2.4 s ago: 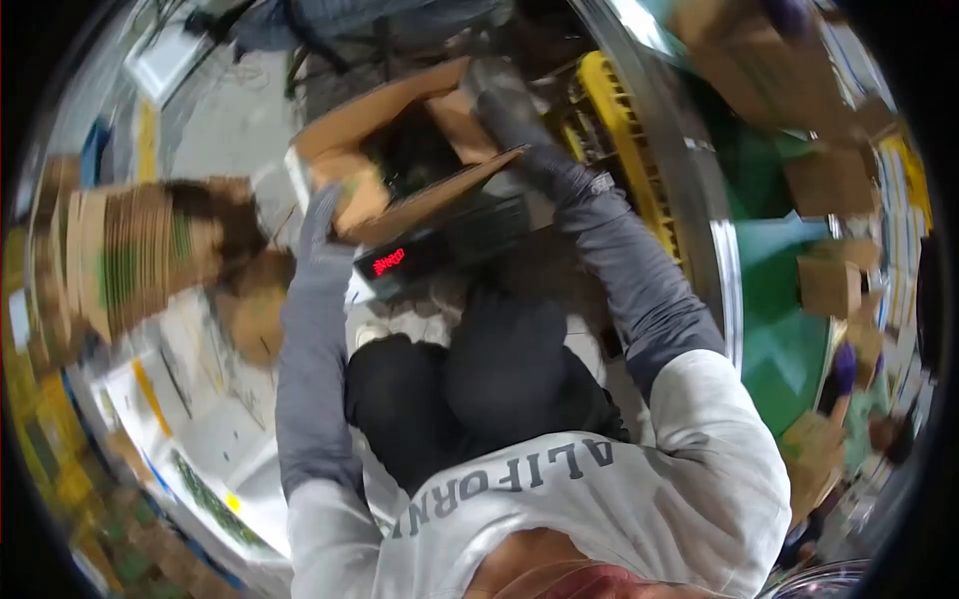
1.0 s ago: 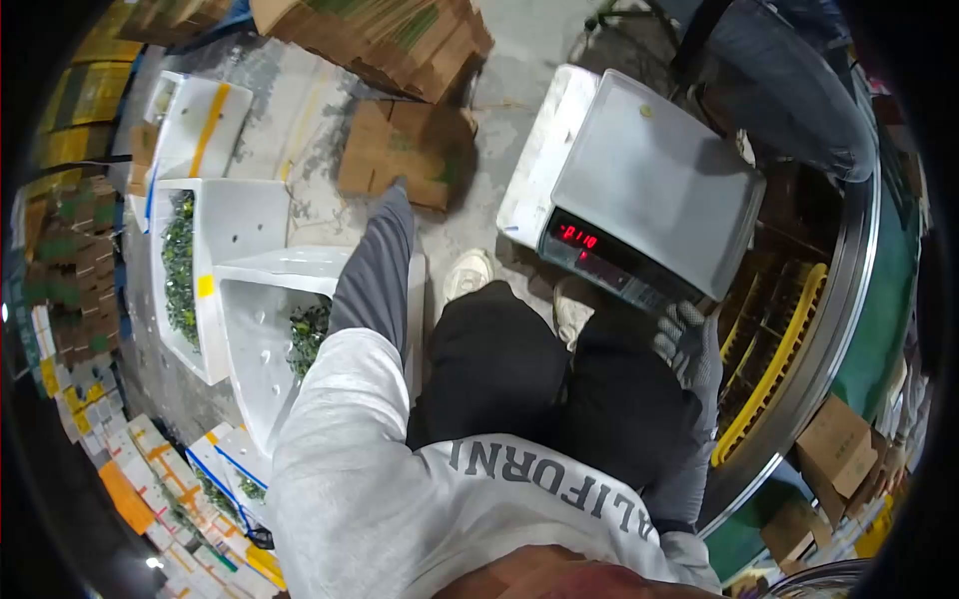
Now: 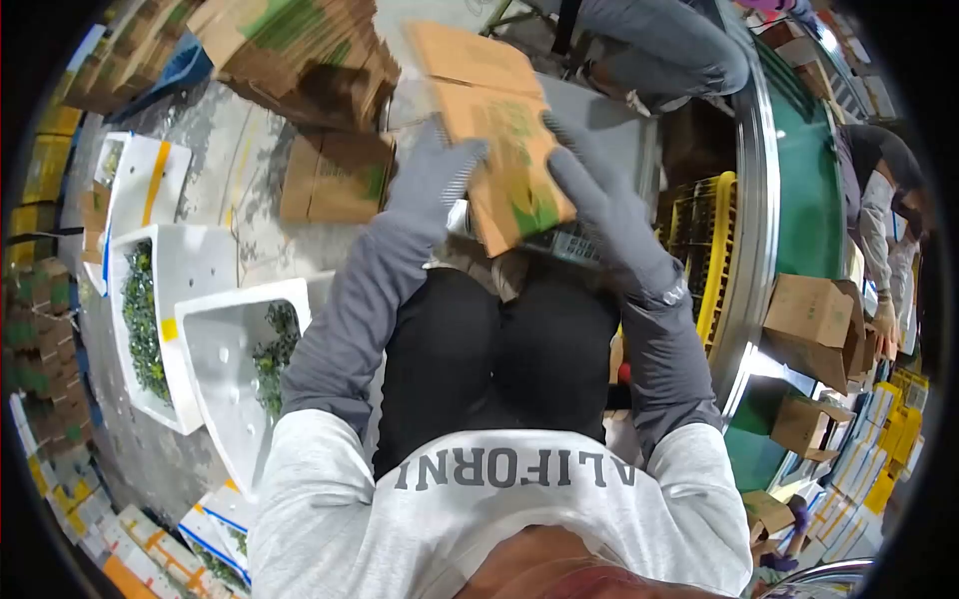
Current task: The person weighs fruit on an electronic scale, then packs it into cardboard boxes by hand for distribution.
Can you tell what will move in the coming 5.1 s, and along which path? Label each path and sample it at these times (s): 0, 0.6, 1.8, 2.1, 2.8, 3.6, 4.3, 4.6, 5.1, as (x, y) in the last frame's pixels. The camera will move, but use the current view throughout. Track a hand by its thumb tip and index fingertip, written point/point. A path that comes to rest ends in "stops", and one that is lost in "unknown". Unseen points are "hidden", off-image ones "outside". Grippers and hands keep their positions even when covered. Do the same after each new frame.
cardboard box with green print: (487, 135) (617, 135) (588, 175) (543, 186) (197, 310) (265, 369) (264, 373) (290, 401) (265, 213)
batch of plastic-wrapped limes: hidden hidden hidden hidden (280, 412) (296, 415) (294, 409) (279, 351) (261, 200)
left hand: (476, 139)/(477, 118) (586, 102)/(560, 48) (593, 51)/(548, 40) (542, 94)/(494, 47) (294, 355)/(278, 346) (274, 436)/(279, 424) (277, 416)/(276, 399) (280, 421)/(278, 407) (313, 398)/(283, 385)
right hand: (562, 164)/(554, 125) (646, 127)/(642, 109) (587, 104)/(603, 74) (545, 131)/(584, 76) (176, 272)/(191, 238) (241, 361)/(254, 349) (233, 365)/(252, 362) (232, 384)/(245, 390) (268, 179)/(266, 194)

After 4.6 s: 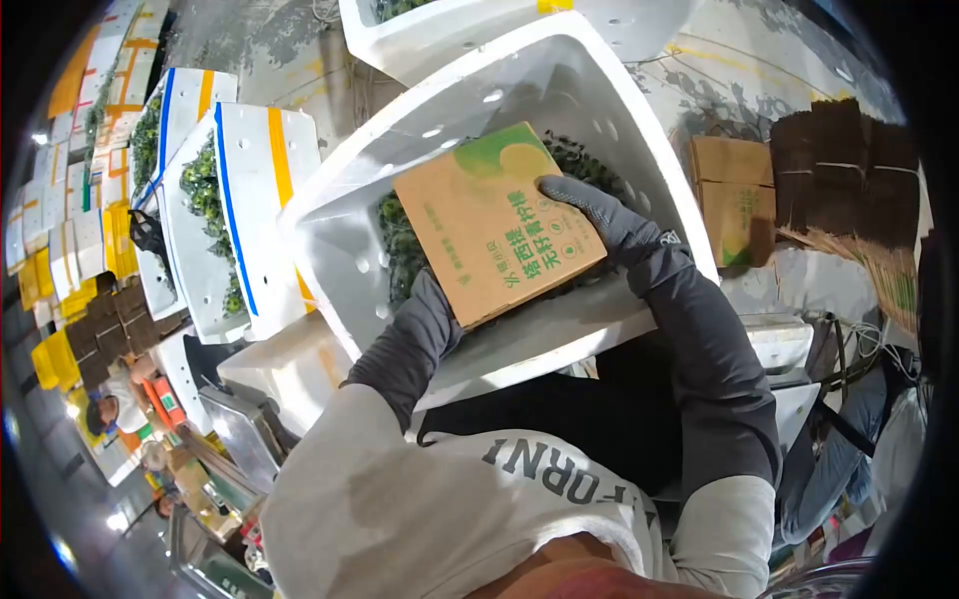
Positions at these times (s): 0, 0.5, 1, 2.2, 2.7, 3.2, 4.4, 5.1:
cardboard box with green print: (499, 225) (774, 224) (810, 463) (769, 483) (761, 464) stops
batch of plastic-wrapped limes: (560, 192) (777, 207) (814, 463) (772, 508) (765, 497) stops
left hand: (457, 211)/(475, 200) (520, 264)/(514, 204) (545, 212)/(535, 178) (795, 483)/(817, 471) (805, 312)/(829, 286) (600, 246)/(593, 224) (770, 512)/(781, 511) (796, 477)/(813, 470)
right hand: (551, 179)/(523, 179) (823, 286)/(801, 253) (799, 460)/(799, 429) (739, 492)/(743, 461) (690, 506)/(685, 487) (701, 492)/(695, 473) (677, 528)/(680, 509) (764, 522)/(766, 513)

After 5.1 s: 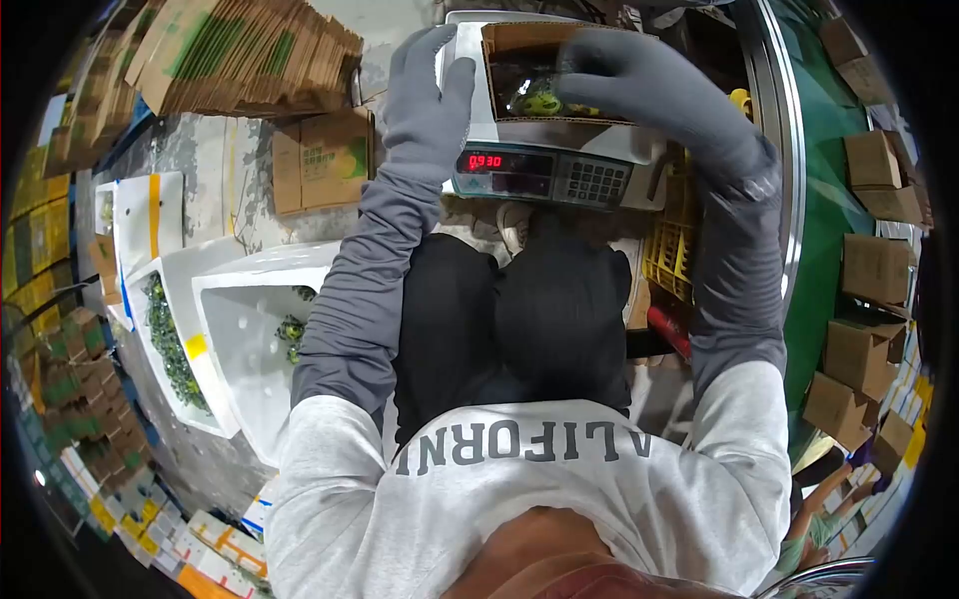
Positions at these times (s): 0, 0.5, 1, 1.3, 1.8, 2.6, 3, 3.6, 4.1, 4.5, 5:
plastic-wrapped green lime: hidden hidden hidden hidden hidden hidden (571, 61) (665, 134) (716, 169) (706, 163) (664, 144)
plastic-wrapped yellow-green lime: hidden hidden hidden hidden hidden hidden (312, 339) (339, 216) (527, 72) (548, 102) (548, 102)
plastic-wrapped dark green lime: hidden hidden hidden hidden hidden hidden hidden (333, 168) (583, 6) (317, 122) (271, 207)
left hand: (466, 63)/(449, 30) (384, 92)/(370, 66) (244, 348)/(237, 345) (334, 288)/(324, 288) (296, 326)/(298, 317) (359, 258)/(352, 255) (289, 322)/(287, 311) (313, 218)/(301, 183) (527, 10)/(530, 0) (251, 136)/(286, 94) (240, 215)/(264, 174)
right hand: (572, 95)/(573, 86) (578, 80)/(573, 61) (538, 74)/(529, 59) (521, 94)/(509, 77) (505, 93)/(501, 73) (543, 92)/(537, 80) (591, 61)/(594, 52) (704, 147)/(691, 140) (758, 187)/(747, 179) (742, 175)/(726, 161) (713, 156)/(693, 134)

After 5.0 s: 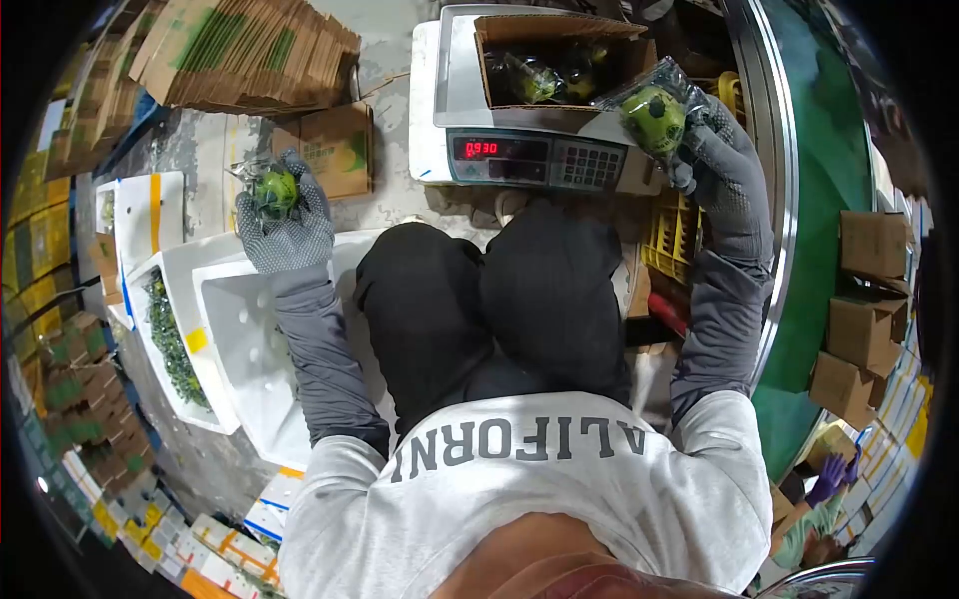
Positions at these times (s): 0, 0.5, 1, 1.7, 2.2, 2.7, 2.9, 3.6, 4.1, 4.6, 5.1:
cardboard box with green print: (562, 63) (562, 63) (562, 63) (562, 63) (564, 62) (559, 56) (560, 46) (872, 243) (845, 181) (845, 181) hidden
plastic-wrapped green lime: (653, 117) (549, 59) (535, 56) (535, 56) hidden hidden hidden hidden hidden hidden hidden
plastic-wrapped dark green lime: (273, 189) (316, 164) (244, 276) hidden hidden hidden hidden hidden hidden hidden hidden
batch of plastic-wrapped limes: (578, 78) (578, 78) (578, 78) (578, 78) (578, 78) (559, 73) (560, 58) (858, 234) hidden hidden hidden
left hand: (242, 196)/(266, 156) (274, 168)/(305, 121) (227, 278)/(228, 258) (490, 60)/(457, 11) (484, 40)/(473, 11) (524, 55)/(507, 29) (509, 48)/(512, 38) (859, 220)/(832, 165) (376, 125)/(381, 105) (316, 168)/(313, 172) (279, 155)/(287, 151)
right hand: (700, 121)/(679, 103) (607, 53)/(610, 35) (663, 97)/(658, 72) (543, 71)/(522, 42) (538, 45)/(519, 39) (601, 74)/(602, 73) (643, 60)/(622, 65) (714, 237)/(695, 209) (642, 174)/(610, 166) (577, 103)/(539, 103) (468, 58)/(447, 64)

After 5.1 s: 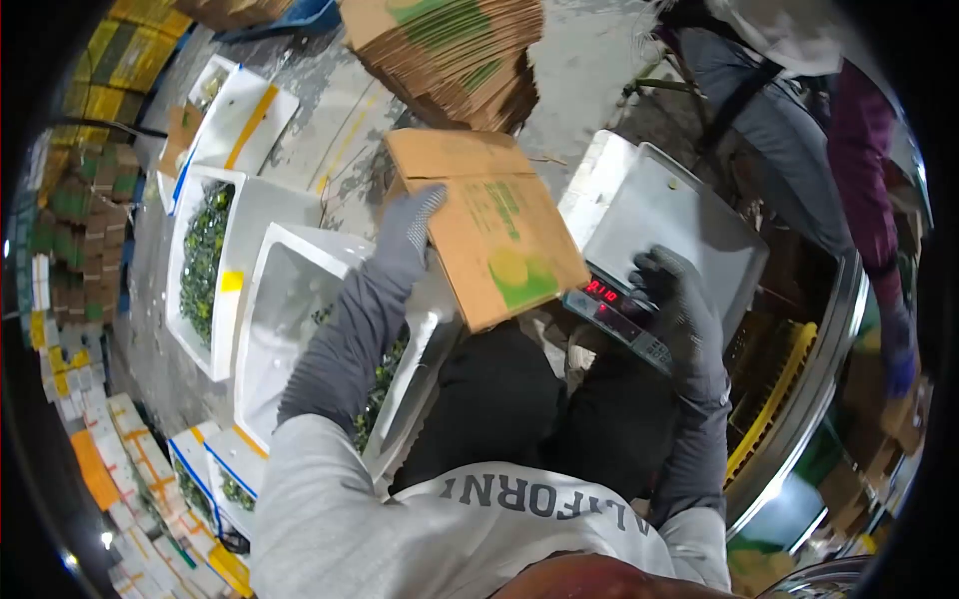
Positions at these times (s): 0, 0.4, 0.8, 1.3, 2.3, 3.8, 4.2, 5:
cardboard box with green print: (487, 225) (707, 269) (726, 252) (730, 298) (695, 342) (308, 348) (320, 342) (304, 349)
batch of plastic-wrapped limes: hidden hidden hidden hidden (320, 398) (309, 393) (333, 379) (318, 393)
left hand: (443, 193)/(447, 189) (720, 215)/(702, 225) (737, 215)/(707, 217) (712, 185)/(715, 135) (767, 217)/(726, 182) (306, 391)/(299, 389) (307, 369)/(310, 377) (305, 359)/(298, 357)
right hand: (686, 272)/(657, 247) (699, 269)/(704, 232) (718, 284)/(717, 245) (763, 285)/(759, 270) (723, 274)/(758, 235) (299, 332)/(302, 300) (314, 321)/(334, 317) (300, 302)/(306, 307)

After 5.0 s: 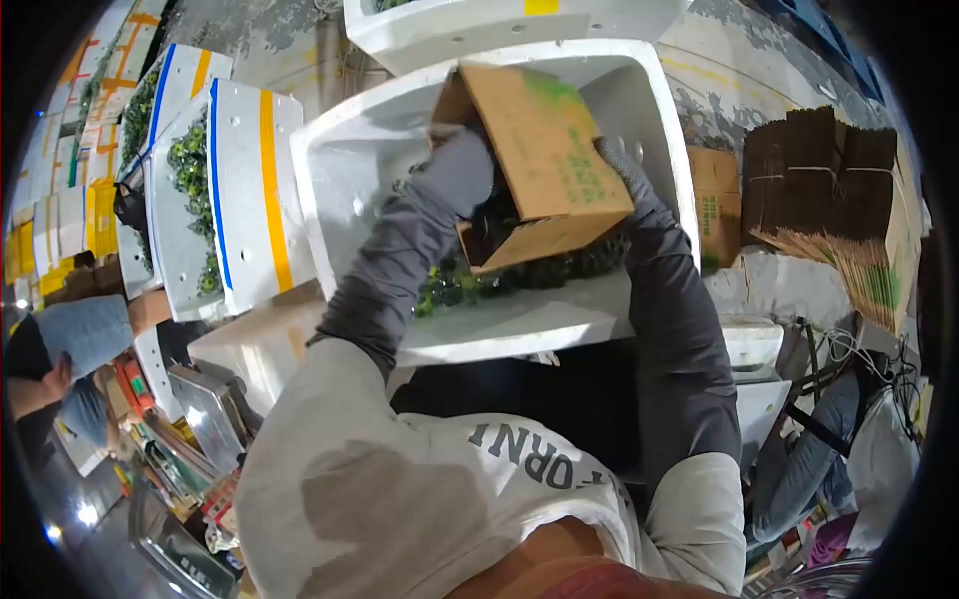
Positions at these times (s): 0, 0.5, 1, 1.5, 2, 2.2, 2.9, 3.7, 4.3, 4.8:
cardboard box with green print: (532, 162) (780, 271) (765, 509) (757, 523) (749, 536) (741, 518) (747, 499) (751, 481) stops
handful of plastic-wrapped limes: hidden (507, 203) (580, 212) (790, 568) hidden hidden hidden (760, 503) (780, 519) (783, 373)
batch of plastic-wrapped limes: (491, 217) (774, 297) (754, 516) hidden hidden hidden hidden (759, 510) stops
left hand: (514, 167)/(497, 148) (528, 235)/(519, 188) (585, 216)/(602, 199) (775, 574)/(807, 560) (779, 506)/(785, 503) (776, 489)/(781, 485) (738, 501)/(765, 501) (773, 500)/(784, 501) (783, 513)/(792, 512) (802, 359)/(803, 370)
right hand: (606, 141)/(579, 136) (825, 322)/(810, 285) (747, 507)/(762, 478) unknown

